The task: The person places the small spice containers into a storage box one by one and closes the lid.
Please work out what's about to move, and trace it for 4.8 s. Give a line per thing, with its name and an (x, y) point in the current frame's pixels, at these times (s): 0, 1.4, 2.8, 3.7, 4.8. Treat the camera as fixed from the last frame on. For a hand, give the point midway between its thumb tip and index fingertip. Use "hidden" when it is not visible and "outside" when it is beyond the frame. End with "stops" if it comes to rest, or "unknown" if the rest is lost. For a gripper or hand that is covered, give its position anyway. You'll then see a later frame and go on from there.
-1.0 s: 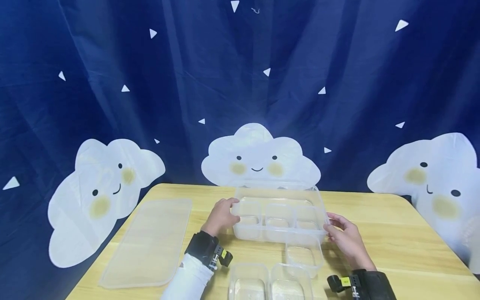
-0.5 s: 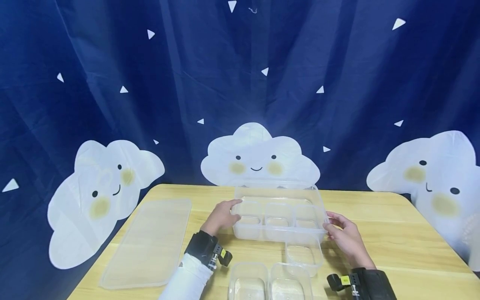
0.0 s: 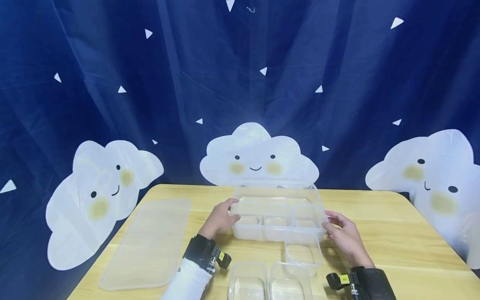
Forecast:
right hand: (324, 218) (316, 236) (310, 244) (312, 241) (313, 237)

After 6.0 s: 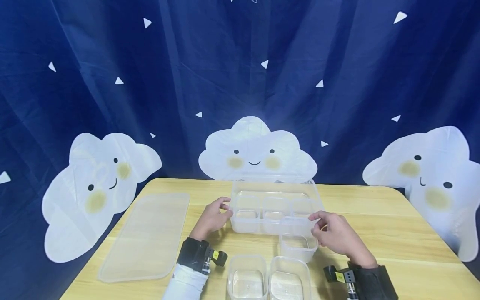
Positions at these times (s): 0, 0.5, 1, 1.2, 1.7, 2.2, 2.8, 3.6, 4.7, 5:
small clear plastic spice container: (299, 240) (299, 238) (299, 237) (298, 237) (299, 235) (300, 233) (299, 231) (300, 228) (298, 221) (299, 218)
right hand: (311, 226) (312, 224) (311, 222) (311, 222) (311, 221) (313, 219) (313, 219) (313, 214) (313, 207) (313, 206)

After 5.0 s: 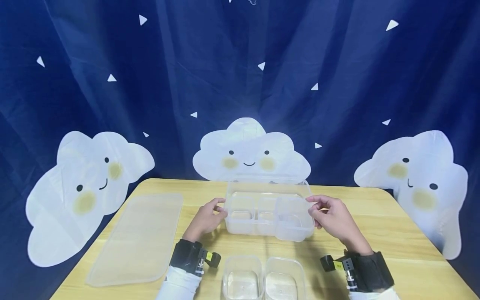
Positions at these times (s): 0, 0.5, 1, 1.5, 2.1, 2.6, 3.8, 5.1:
small clear plastic spice container: (294, 218) (296, 215) (298, 213) (299, 210) (300, 205) (301, 203) (301, 194) (302, 189)
right hand: (308, 207) (309, 204) (312, 200) (313, 198) (314, 193) (315, 192) (315, 185) (314, 179)

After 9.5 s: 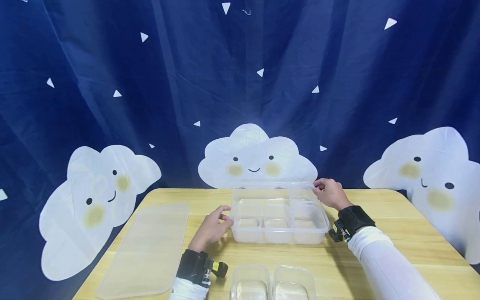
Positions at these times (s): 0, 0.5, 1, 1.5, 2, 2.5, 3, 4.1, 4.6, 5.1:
right hand: (313, 188) (313, 188) (313, 189) (313, 190) (313, 191) (313, 197) (313, 197) (322, 208) (324, 213) (323, 212)

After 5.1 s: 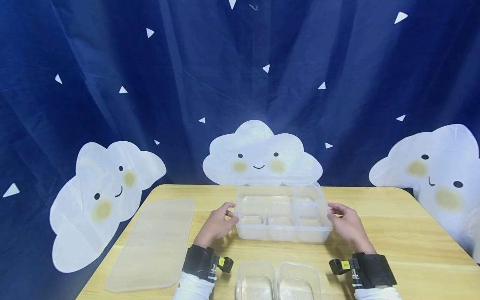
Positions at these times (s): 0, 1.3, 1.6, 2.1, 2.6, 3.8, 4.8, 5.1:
small clear plastic spice container: (256, 284) (256, 284) (256, 284) (256, 283) (255, 282) (257, 270) (255, 256) (256, 255)
left hand: (236, 213) (257, 262) (256, 268) (252, 265) (252, 262) (246, 248) (242, 236) (243, 234)

